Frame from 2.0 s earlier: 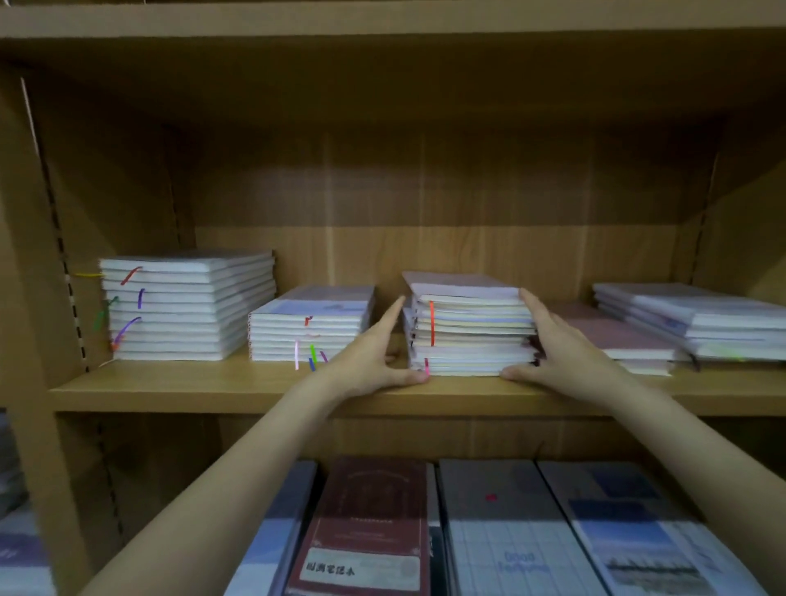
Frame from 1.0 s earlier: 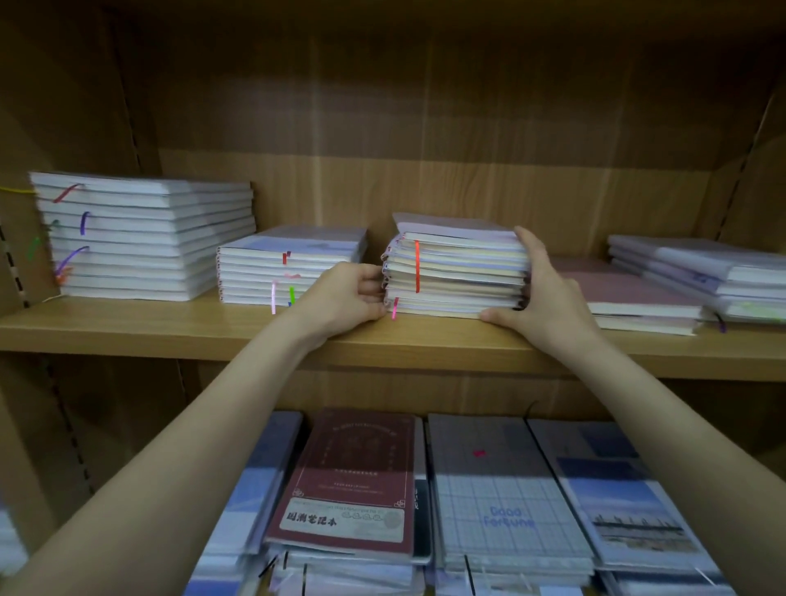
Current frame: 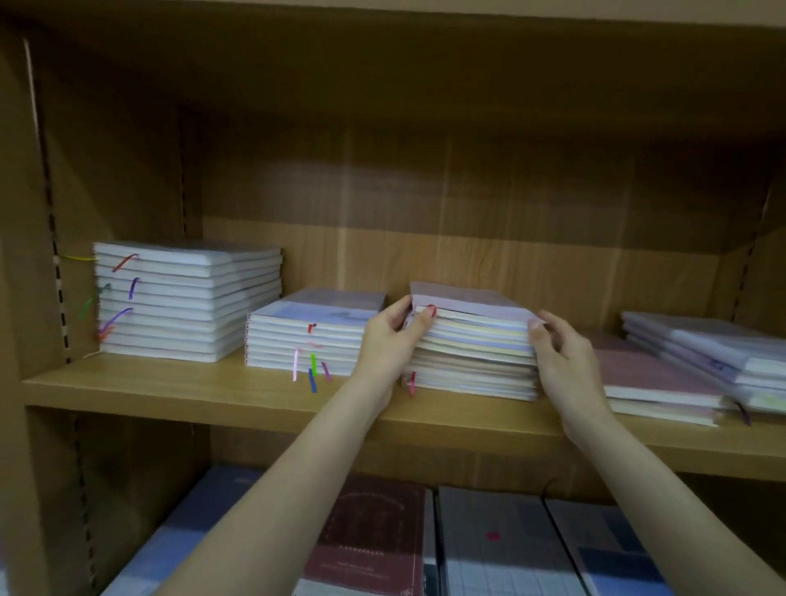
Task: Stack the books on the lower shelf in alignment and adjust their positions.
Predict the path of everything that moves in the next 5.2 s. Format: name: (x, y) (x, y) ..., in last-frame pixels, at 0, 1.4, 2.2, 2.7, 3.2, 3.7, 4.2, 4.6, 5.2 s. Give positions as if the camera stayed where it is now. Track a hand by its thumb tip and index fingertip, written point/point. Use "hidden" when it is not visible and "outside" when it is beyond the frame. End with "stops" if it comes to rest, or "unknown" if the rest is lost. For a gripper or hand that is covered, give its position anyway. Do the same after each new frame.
left hand: (434, 309)/(426, 289) (413, 305)/(425, 292) (423, 335)/(420, 302) (425, 347)/(424, 311) (426, 344)/(429, 326) (425, 342)/(430, 324) (418, 341)/(417, 317) (404, 339)/(408, 316) (403, 350)/(400, 315)
right hand: (535, 315)/(537, 303) (513, 332)/(528, 302) (496, 348)/(525, 303) (495, 361)/(518, 310) (487, 361)/(509, 319) (497, 356)/(507, 323) (504, 352)/(509, 324) (510, 349)/(520, 329) (506, 348)/(528, 328)

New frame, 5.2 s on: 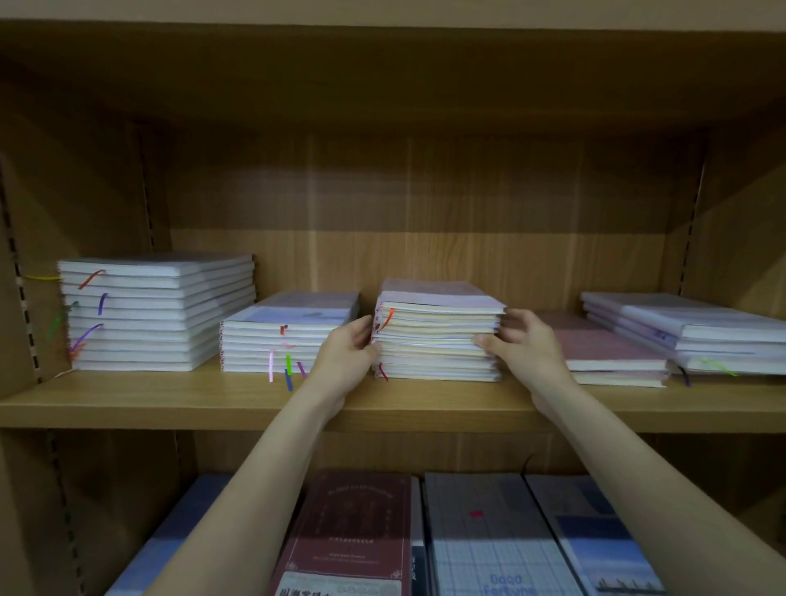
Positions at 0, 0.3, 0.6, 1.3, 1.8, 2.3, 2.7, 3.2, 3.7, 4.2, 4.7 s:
left hand: (376, 346)/(371, 313) (376, 344)/(378, 313) (374, 340)/(370, 308) (389, 359)/(381, 313) (389, 357)/(377, 322) (394, 327)/(364, 297) (386, 317)/(373, 297) (384, 297)/(377, 287) (386, 353)/(384, 324) (380, 336)/(384, 325) (380, 320)/(377, 300)
right hand: (472, 336)/(491, 316) (472, 335)/(491, 307) (456, 346)/(490, 303) (464, 359)/(488, 312) (463, 350)/(489, 313) (467, 328)/(496, 296) (491, 307)/(498, 295) (489, 301)/(492, 290) (448, 352)/(468, 320) (458, 348)/(472, 318) (471, 324)/(473, 317)

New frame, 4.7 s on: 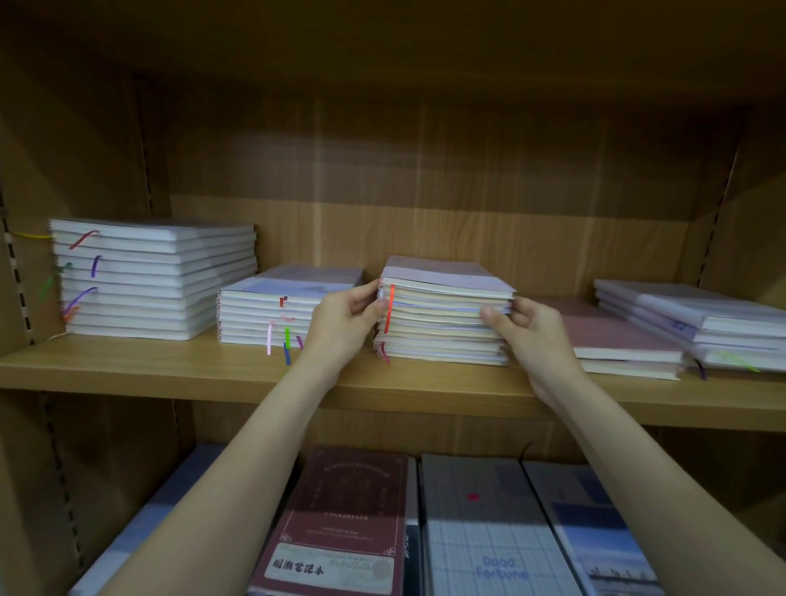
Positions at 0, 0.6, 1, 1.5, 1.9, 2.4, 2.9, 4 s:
left hand: (384, 297)/(382, 276) (387, 297)/(390, 274) (390, 291)/(387, 273) (377, 274)/(380, 268) (374, 300)/(376, 285) (380, 321)/(386, 297) (396, 326)/(396, 288) (392, 327)/(402, 296)
right hand: (479, 304)/(482, 298) (474, 306)/(482, 286) (473, 303)/(493, 279) (499, 288)/(502, 277) (483, 292)/(511, 266) (457, 327)/(474, 299) (462, 324)/(485, 293) (480, 324)/(485, 296)

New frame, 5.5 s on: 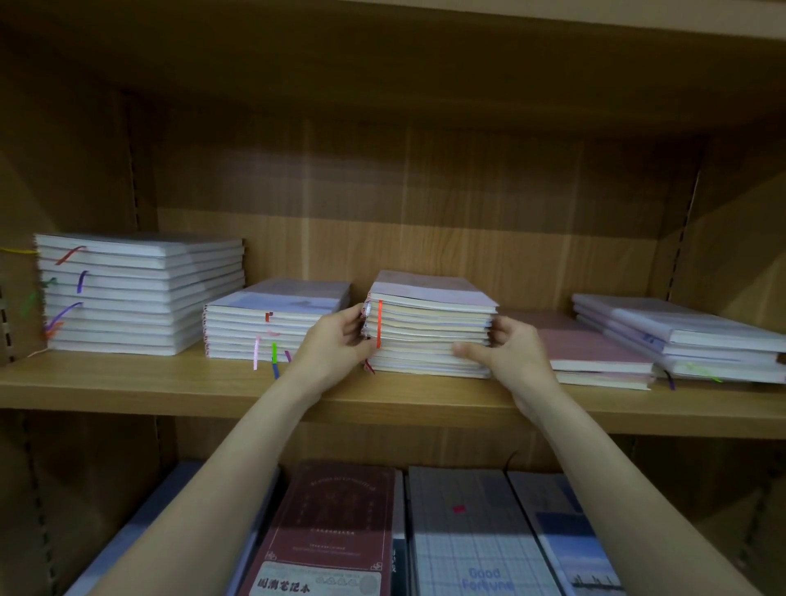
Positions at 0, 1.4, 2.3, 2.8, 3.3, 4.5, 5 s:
left hand: (375, 345)/(375, 302) (361, 322)/(363, 297) (359, 323)/(368, 298) (356, 344)/(361, 330) (373, 357)/(381, 335) (372, 339)/(377, 314) (366, 349)/(373, 321)
right hand: (447, 345)/(463, 322) (469, 313)/(464, 319) (450, 333)/(462, 319) (451, 331)/(468, 341) (459, 353)/(463, 331) (449, 359)/(463, 333) (454, 357)/(469, 327)

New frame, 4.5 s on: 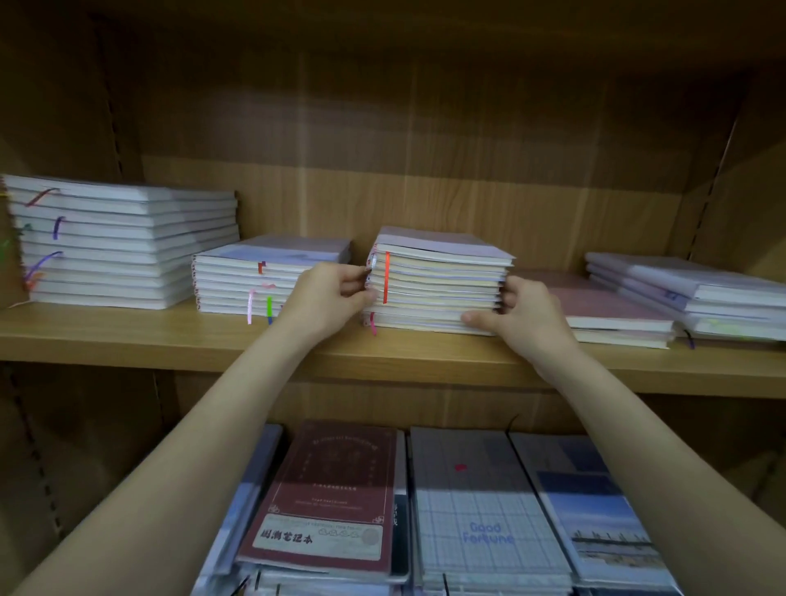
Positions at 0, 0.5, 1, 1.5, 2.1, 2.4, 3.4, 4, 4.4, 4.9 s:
left hand: (372, 293)/(378, 268) (366, 304)/(374, 275) (369, 310)/(369, 303) (365, 326)/(380, 290) (377, 244)/(388, 229) (373, 240)/(398, 241) (361, 226)/(377, 234) (369, 245)/(376, 231) (356, 249)/(379, 260) (356, 246)/(376, 268)
right hand: (455, 315)/(470, 289) (461, 313)/(477, 283) (456, 327)/(476, 293) (454, 327)/(481, 291) (495, 243)/(491, 236) (492, 243)/(494, 236) (494, 244)/(503, 236) (497, 251)/(497, 239) (491, 247)/(494, 240) (485, 252)/(477, 240)

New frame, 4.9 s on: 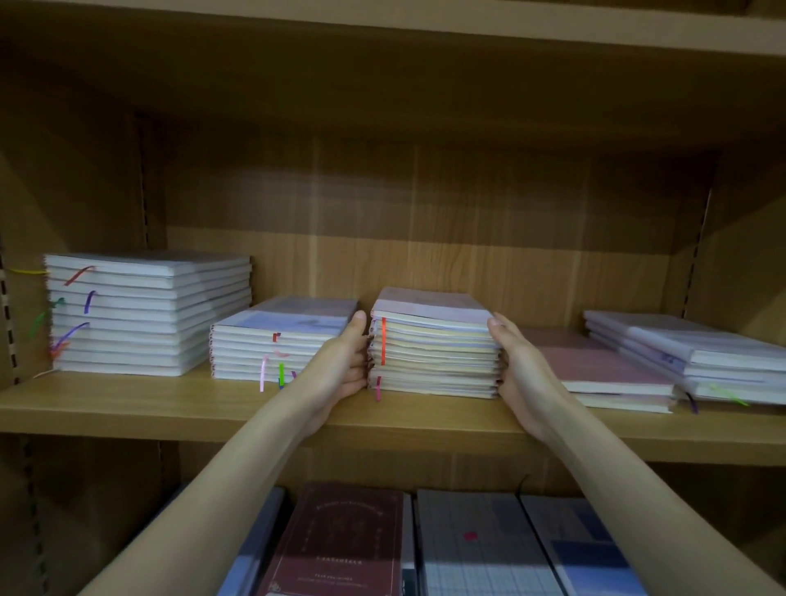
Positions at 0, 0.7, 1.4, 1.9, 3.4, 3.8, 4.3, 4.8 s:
left hand: (366, 316)/(384, 333) (372, 320)/(378, 303) (375, 370)/(387, 344) (368, 370)/(386, 334) (373, 364)/(370, 316) (378, 364)/(362, 298) (370, 312)/(369, 297) (367, 314)/(367, 298)
right hand: (487, 319)/(479, 306) (492, 321)/(481, 301) (471, 370)/(462, 350) (474, 371)/(470, 347) (459, 376)/(500, 315) (462, 374)/(501, 305) (469, 369)/(495, 310) (476, 365)/(487, 312)

